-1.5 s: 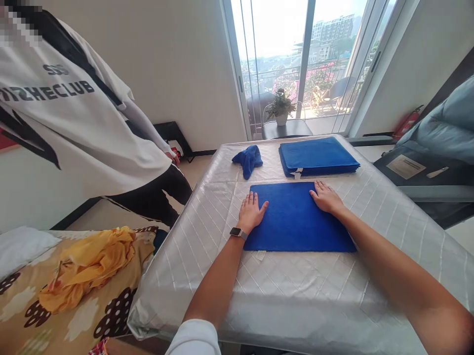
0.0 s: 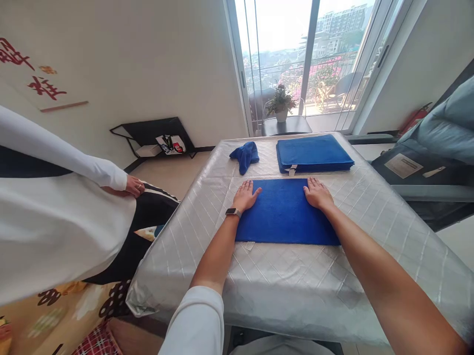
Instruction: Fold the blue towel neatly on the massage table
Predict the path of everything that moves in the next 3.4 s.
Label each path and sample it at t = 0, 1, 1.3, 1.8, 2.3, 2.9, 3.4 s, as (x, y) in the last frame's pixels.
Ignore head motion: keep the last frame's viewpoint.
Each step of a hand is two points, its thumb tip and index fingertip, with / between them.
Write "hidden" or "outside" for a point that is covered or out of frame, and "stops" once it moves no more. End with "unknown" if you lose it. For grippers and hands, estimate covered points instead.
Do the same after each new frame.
left hand: (262, 189)/(253, 182) (258, 187)/(251, 182) (303, 189)/(297, 182) (285, 199)/(276, 190) (267, 202)/(258, 193) (260, 200)/(250, 191) (323, 233)/(319, 212)

